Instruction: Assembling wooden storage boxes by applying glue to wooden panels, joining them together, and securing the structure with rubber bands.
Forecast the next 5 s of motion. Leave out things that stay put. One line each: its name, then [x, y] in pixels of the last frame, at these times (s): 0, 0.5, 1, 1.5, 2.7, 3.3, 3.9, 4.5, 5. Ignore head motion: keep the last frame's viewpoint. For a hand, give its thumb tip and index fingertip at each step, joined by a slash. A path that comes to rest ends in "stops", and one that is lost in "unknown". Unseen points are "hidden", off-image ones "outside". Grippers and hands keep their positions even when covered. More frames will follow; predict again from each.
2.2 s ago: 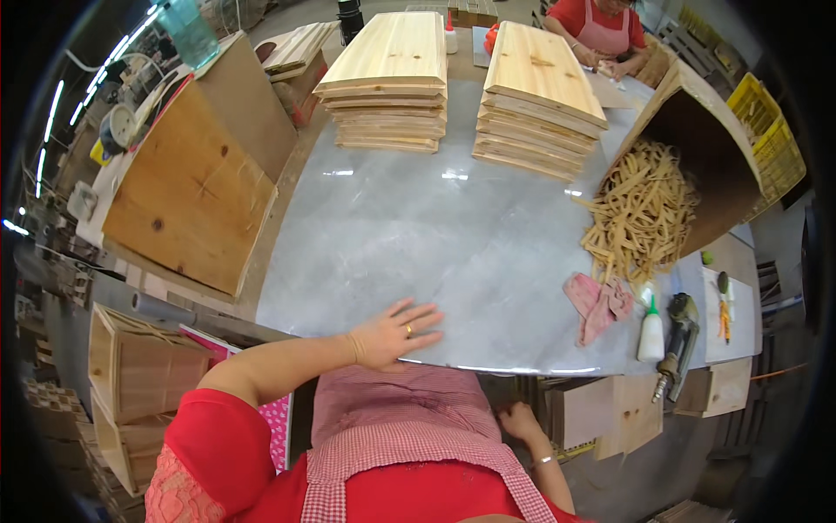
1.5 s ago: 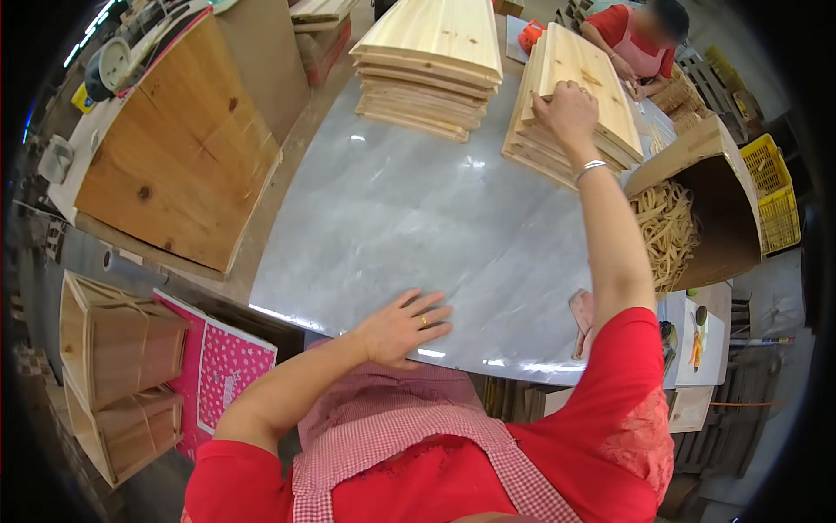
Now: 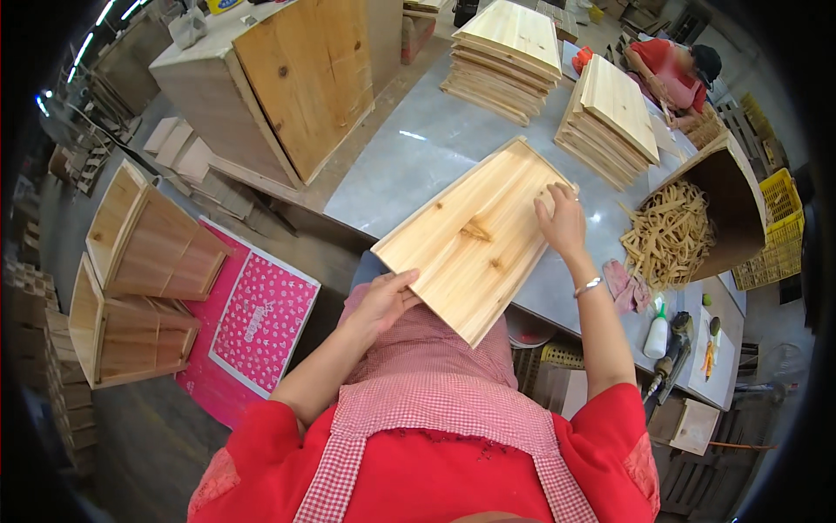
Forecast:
wooden panel with a large central knot: [473, 238] [464, 219] [461, 229] [457, 163] [501, 231] [417, 223] [407, 212] [397, 202] [459, 205]
wooden panel with a cluster of small knots: hidden [501, 272] [486, 280] [486, 280] [486, 280] [463, 234] [407, 175] [435, 227] [490, 240]
pink cloth: [627, 288] [627, 288] [627, 288] [627, 288] [627, 288] [627, 288] [489, 228] [577, 275] [626, 288]
left hand: [413, 270]/[418, 266] [411, 270]/[405, 261] [388, 279]/[378, 263] [363, 239]/[345, 205] [430, 271]/[451, 259] [394, 258]/[396, 247] [314, 260]/[332, 238] [351, 267]/[358, 254] [402, 268]/[398, 267]
right hand: [539, 201]/[550, 187] [526, 165]/[537, 163] [508, 171]/[522, 167] [567, 141]/[573, 137] [563, 251]/[567, 245] [596, 253]/[601, 247] [498, 247]/[483, 231] [571, 305]/[570, 282] [581, 222]/[588, 208]

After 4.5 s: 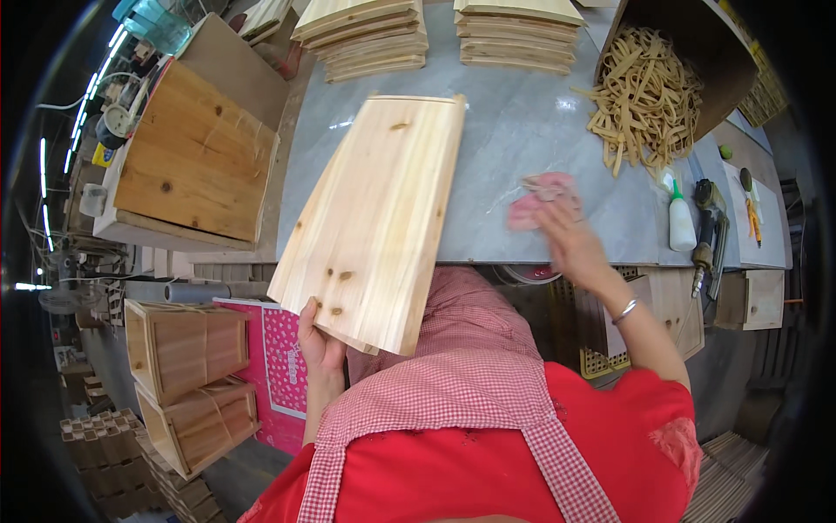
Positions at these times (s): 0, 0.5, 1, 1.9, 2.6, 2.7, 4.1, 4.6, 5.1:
wooden panel with a large central knot: [313, 229] [361, 203] [475, 223] stops
wooden panel with a cluster of small knots: [379, 220] [436, 205] [395, 205] [414, 198] [458, 227] stops
pale wooden panel with two small knots: outside outside outside outside outside outside [327, 42] [375, 208] [383, 211]
pink cloth: [543, 199] [612, 188] stops
left hand: [312, 301]/[322, 282] [356, 280]/[362, 274] [354, 289]/[337, 273] [381, 273]/[371, 259] [314, 85]/[308, 86] [319, 41]/[291, 40] [296, 91]/[296, 88] [294, 277]/[300, 259] [313, 275]/[319, 259]
right hand: [558, 231]/[544, 208] [527, 134]/[530, 114] [454, 122]/[465, 110] [465, 113]/[476, 101] [471, 120]/[480, 100] [468, 120]/[477, 99] [474, 117]/[478, 102] [499, 81]/[486, 98] [495, 80]/[486, 93]

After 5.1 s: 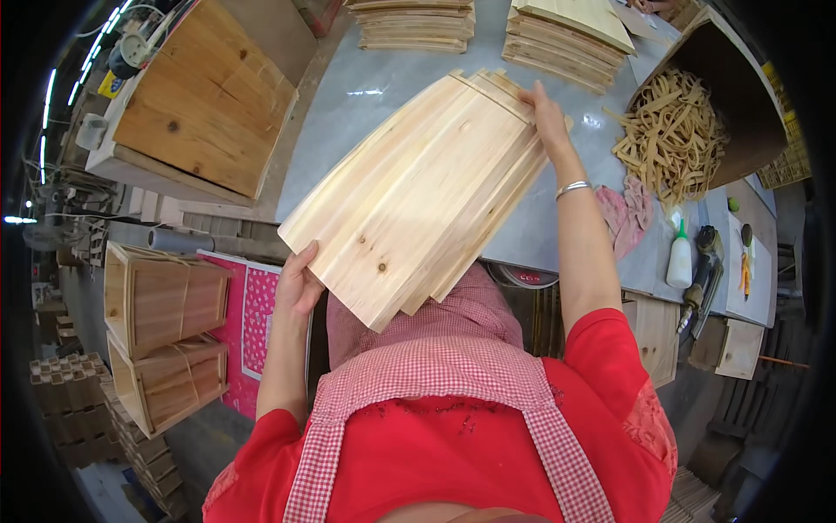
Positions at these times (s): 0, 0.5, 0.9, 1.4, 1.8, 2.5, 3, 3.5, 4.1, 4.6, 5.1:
pale wooden panel with two small knots: [405, 194] [432, 224] stops
two-tone wooden panel with a dark corner knot: outside outside outside outside [344, 197] [369, 208] [377, 206] stops
left hand: [312, 246]/[320, 230] [301, 159]/[289, 154] [405, 7]/outside [228, 74]/[223, 69] [257, 249]/[277, 233] [302, 261]/[303, 252] [305, 262]/[305, 252] [302, 253]/[303, 242] [296, 263]/[298, 249] [300, 269]/[300, 256] [297, 261]/[287, 250]
right hand: [532, 85]/[518, 95] [497, 121]/[516, 107] [492, 122]/[512, 109] [495, 118]/[508, 108] [506, 106]/[505, 101] [496, 112]/[505, 105] [490, 119]/[505, 103] [504, 107]/[504, 101] [501, 126]/[508, 102] [496, 126]/[505, 103] [494, 123]/[504, 99]

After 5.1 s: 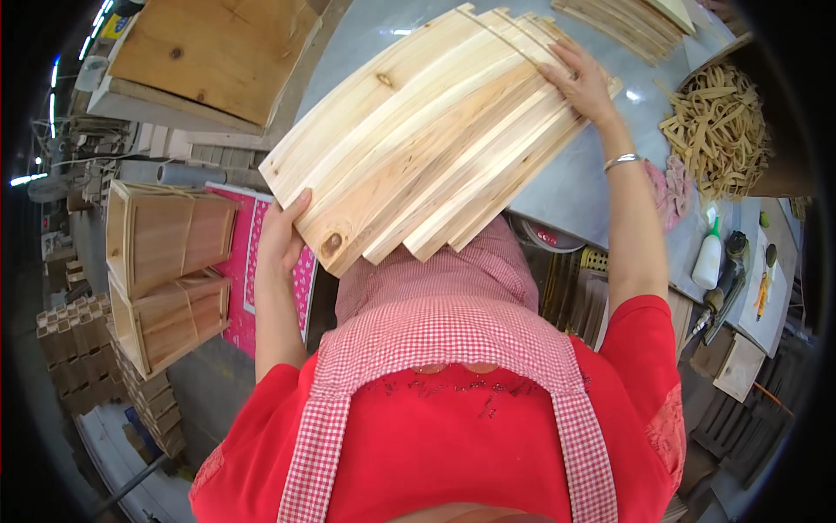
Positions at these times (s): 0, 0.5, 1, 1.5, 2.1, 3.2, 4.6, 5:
white glue bottle with green nozzle: [708, 259] [708, 259] [705, 248] [665, 104] [607, 50] [640, 91] [524, 24] [574, 63]
left hand: [307, 191]/[298, 180] [442, 88]/[448, 62] [444, 87]/[452, 64] [454, 95]/[460, 69] unknown
right hand: [541, 69]/[554, 48] [550, 79]/[570, 58] [698, 255]/[712, 269] [672, 110]/[687, 116] [608, 47]/[632, 51] [642, 84]/[658, 89] [529, 20]/[555, 22] [577, 61]/[603, 52]

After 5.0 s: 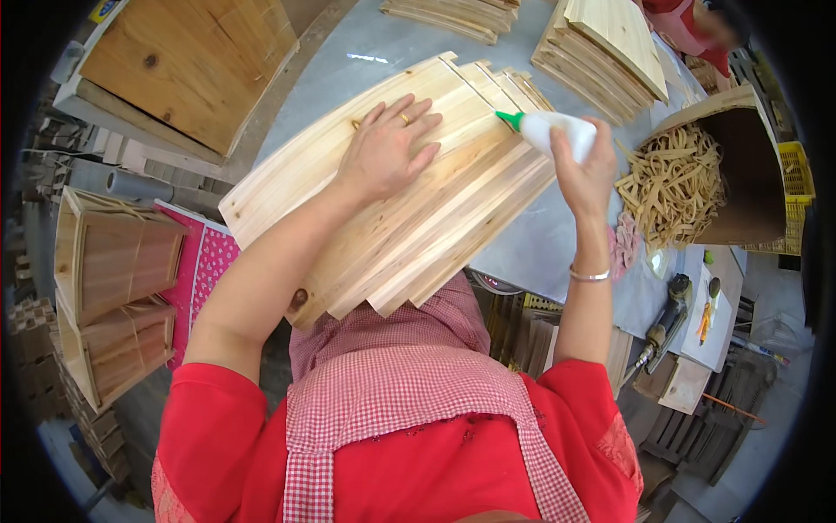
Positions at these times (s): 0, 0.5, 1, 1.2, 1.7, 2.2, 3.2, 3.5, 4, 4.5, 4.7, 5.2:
white glue bottle with green nozzle: [553, 132] [573, 178] [509, 230] [460, 272] [386, 323] [555, 233] [523, 247] [449, 305] [404, 326] [597, 215] [599, 197] [577, 219]
right hand: [556, 131]/[581, 122] [589, 181]/[585, 187] [526, 228]/[532, 226] [470, 273]/[489, 257] [384, 332]/[404, 303] [572, 243]/[568, 236] [538, 249]/[545, 245] [458, 308]/[477, 289] [413, 330]/[432, 303] [609, 224]/[605, 225] [611, 200]/[608, 207] [589, 221]/[590, 225]

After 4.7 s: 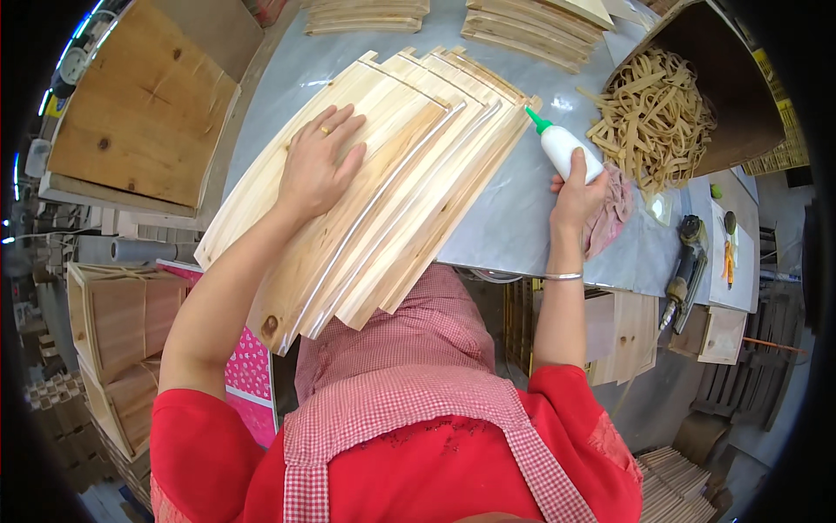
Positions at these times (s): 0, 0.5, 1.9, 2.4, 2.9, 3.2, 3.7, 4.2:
wooden panel with a large central knot: [451, 216] [451, 216] [451, 216] [453, 209] [458, 200] [449, 210] [434, 223] [432, 224]
wooden panel with a cluster of small knots: [421, 220] [421, 220] [421, 220] [420, 208] [421, 206] [407, 217] [396, 230] [393, 228]
pale wooden panel with two small knots: [385, 220] [385, 220] [385, 220] [380, 205] [378, 202] [367, 212] [349, 230] [348, 227]
two-tone wooden panel with a dark corner knot: [324, 194] [324, 194] [324, 194] [317, 193] [316, 192] [311, 197] [292, 208] [289, 210]
white glue bottle with green nozzle: [567, 150] [545, 183] [516, 281] [599, 159] [593, 130] [573, 173] [455, 338] [447, 348]
left hand: [360, 149]/[359, 121] [359, 146]/[358, 118] [237, 293]/[256, 280] [299, 289]/[336, 271] [292, 295]/[327, 277] [292, 290]/[329, 270] [295, 280]/[337, 258] [297, 278]/[339, 253]
right hand: [580, 150]/[581, 159] [560, 178]/[565, 184] [545, 270]/[546, 253] [608, 161]/[603, 168] [596, 130]/[606, 140] [579, 168]/[586, 172] [486, 312]/[507, 284] [480, 323]/[500, 292]

